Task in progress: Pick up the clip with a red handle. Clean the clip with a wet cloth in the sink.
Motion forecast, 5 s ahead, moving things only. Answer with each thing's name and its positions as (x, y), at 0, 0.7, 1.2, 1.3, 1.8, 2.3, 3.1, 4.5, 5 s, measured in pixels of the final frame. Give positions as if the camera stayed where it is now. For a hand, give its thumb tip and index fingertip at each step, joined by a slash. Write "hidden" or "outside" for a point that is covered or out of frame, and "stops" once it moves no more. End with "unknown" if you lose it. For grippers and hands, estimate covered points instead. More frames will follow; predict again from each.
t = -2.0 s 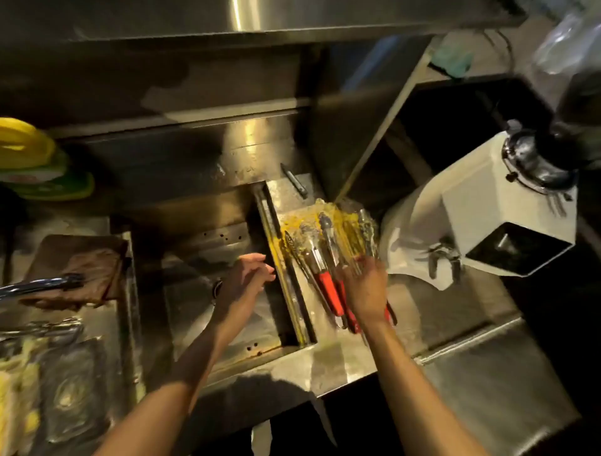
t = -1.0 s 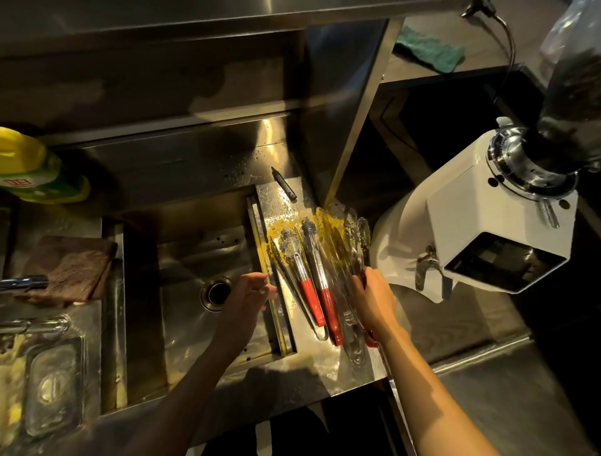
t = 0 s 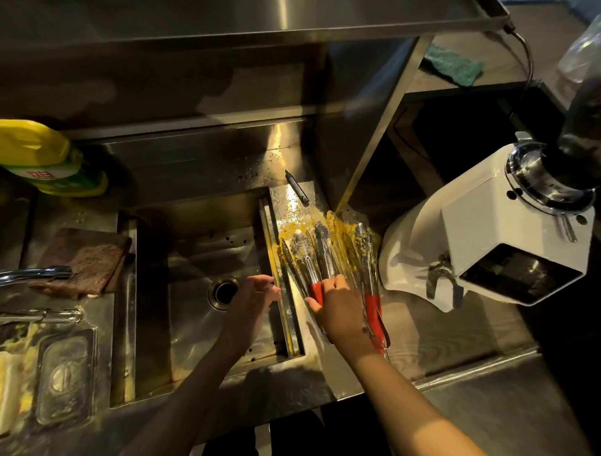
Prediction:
steel tongs with red handle: (314, 278) (316, 262) (213, 264) (196, 268) (155, 294) (163, 278) (180, 268) (143, 290) (149, 290)
brown cloth: (85, 262) (85, 262) (85, 262) (85, 262) (85, 262) (85, 262) (84, 258) hidden (150, 288)
left hand: (275, 285)/(274, 280) (260, 287)/(261, 281) (150, 299)/(152, 290) (121, 309)/(124, 300) outside outside (71, 284)/(60, 290) unknown
right hand: (308, 294)/(320, 289) (319, 273)/(322, 276) (210, 269)/(218, 269) (186, 278)/(199, 267) (139, 310)/(158, 284) (152, 290)/(163, 273) (171, 283)/(178, 269) (139, 290)/(156, 301) (141, 290)/(163, 293)

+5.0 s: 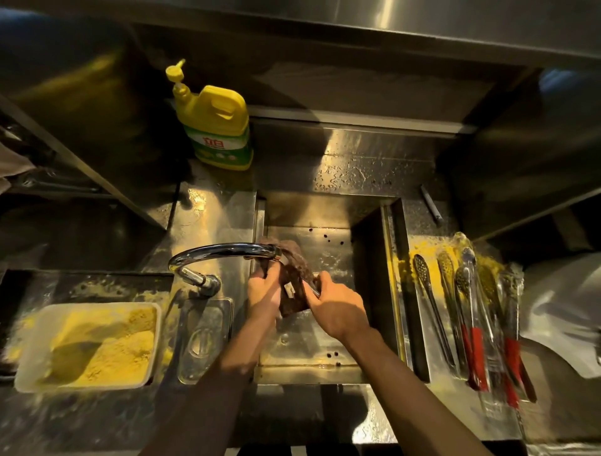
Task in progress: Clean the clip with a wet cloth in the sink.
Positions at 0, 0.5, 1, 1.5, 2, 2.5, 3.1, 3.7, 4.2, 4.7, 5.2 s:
steel tongs with red handle: (310, 282) (320, 289) (342, 274) (313, 277) (307, 302) (315, 304) (305, 272) (314, 278) (327, 276) (321, 281) (336, 271)
brown cloth: (288, 275) (294, 277) (264, 274) (267, 273) (281, 273) (277, 291) (283, 283) (286, 272) (286, 275) (283, 283) (276, 280)
left hand: (279, 262)/(285, 266) (282, 265)/(283, 268) (260, 278)/(266, 264) (252, 251)/(265, 253) (266, 278)/(280, 268) (278, 286)/(278, 291) (287, 269)/(288, 266) (292, 270)/(287, 264) (274, 264)/(283, 260) (285, 257)/(283, 266) (284, 267)/(281, 274)
right hand: (303, 280)/(316, 287) (309, 293)/(321, 281) (339, 278)/(337, 283) (312, 286)/(311, 273) (311, 283)/(311, 302) (309, 294)/(300, 303) (305, 272)/(313, 299) (317, 277)/(329, 302) (328, 278)/(328, 290) (316, 284)/(327, 288) (326, 281)/(339, 273)

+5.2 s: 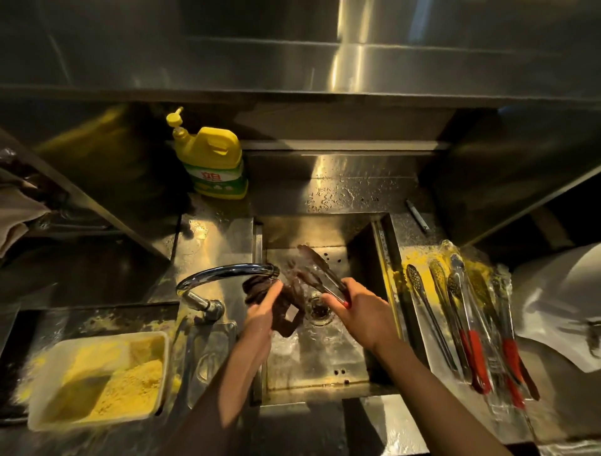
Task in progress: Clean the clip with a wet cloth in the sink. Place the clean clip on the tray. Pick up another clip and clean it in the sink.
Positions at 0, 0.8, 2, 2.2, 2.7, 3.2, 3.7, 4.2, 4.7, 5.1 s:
steel tongs with red handle: (331, 284) (573, 347) hidden hidden hidden hidden hidden hidden hidden hidden
brown cloth: (277, 299) (452, 305) hidden hidden hidden outside outside (445, 335) (410, 321) (398, 314)
left hand: (284, 286)/(281, 293) (478, 310)/(471, 302) unknown
right hand: (323, 295)/(335, 287) (519, 340)/(516, 330) unknown

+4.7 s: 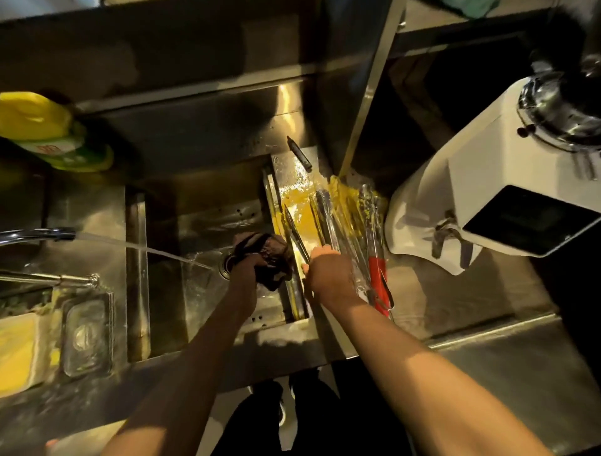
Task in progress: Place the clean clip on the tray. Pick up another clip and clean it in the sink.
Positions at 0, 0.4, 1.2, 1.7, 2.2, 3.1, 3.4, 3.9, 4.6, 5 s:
perforated all-steel tongs: (302, 246) (304, 236) (187, 262) (155, 263) (160, 268) (167, 258) (176, 242) (145, 262) (150, 259) (148, 256)
brown cloth: (262, 259) (249, 254) (138, 263) (116, 267) (126, 265) (134, 266) (120, 266) (134, 257) (151, 245) (149, 241)
left hand: (262, 261)/(265, 257) (245, 241)/(254, 245) (120, 264)/(134, 251) (120, 249)/(128, 250) (126, 241)/(133, 249) (136, 248)/(148, 253) (118, 254)/(128, 255) (128, 259)/(133, 251) (143, 247)/(147, 249) (145, 260)/(144, 252)
right hand: (312, 258)/(316, 256) (304, 251)/(313, 248) (188, 275)/(197, 273) (154, 275)/(175, 276) (152, 273)/(176, 283) (162, 263)/(195, 274) (178, 245)/(212, 262) (154, 271)/(177, 278) (153, 263)/(179, 276) (152, 260)/(183, 274)

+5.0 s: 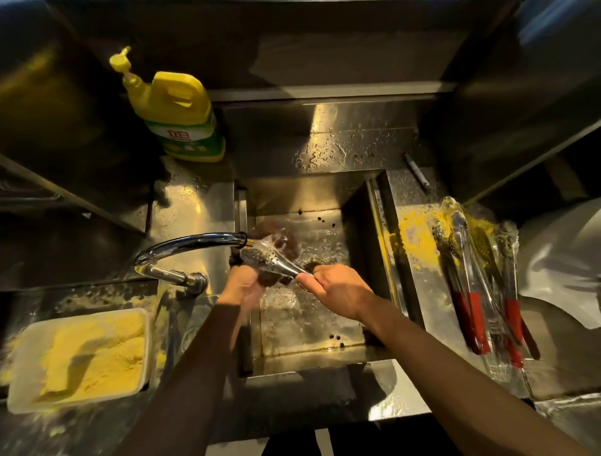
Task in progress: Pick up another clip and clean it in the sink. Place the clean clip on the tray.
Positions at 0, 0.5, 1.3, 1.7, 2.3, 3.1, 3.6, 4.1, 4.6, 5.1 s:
perforated all-steel tongs: (291, 269) (285, 265) (342, 250) (389, 250) (527, 249) hidden hidden hidden hidden hidden
brown cloth: (273, 248) (286, 247) (269, 265) (310, 281) (372, 251) outside outside outside outside outside
left hand: (266, 268)/(269, 260) (278, 259)/(281, 252) (280, 243)/(278, 247) (324, 261)/(318, 258) (402, 242)/(387, 233) outside outside unknown
right hand: (297, 274)/(318, 292) (290, 272)/(313, 296) (344, 259)/(360, 285) (375, 262)/(385, 282) (478, 251)/(467, 282) outside unknown

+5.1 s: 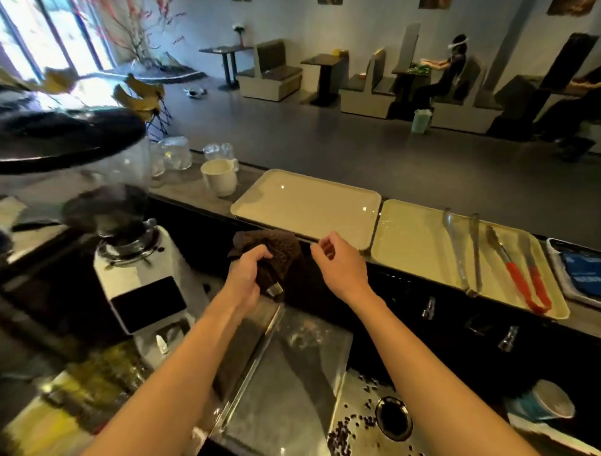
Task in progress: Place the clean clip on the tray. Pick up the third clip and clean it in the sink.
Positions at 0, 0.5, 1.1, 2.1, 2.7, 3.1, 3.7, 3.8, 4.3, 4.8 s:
steel tongs with red handle: (87, 423) (87, 423) (87, 423) (77, 435) outside outside outside outside outside outside
brown cloth: (268, 257) (17, 408) outside outside outside outside outside outside outside outside
left hand: (272, 256)/(281, 248) (12, 412)/(40, 386) outside outside outside outside outside outside outside outside
right hand: (312, 243)/(318, 251) (77, 359)/(85, 369) (26, 437)/(40, 434) (77, 434)/(89, 422) outside outside outside outside outside outside

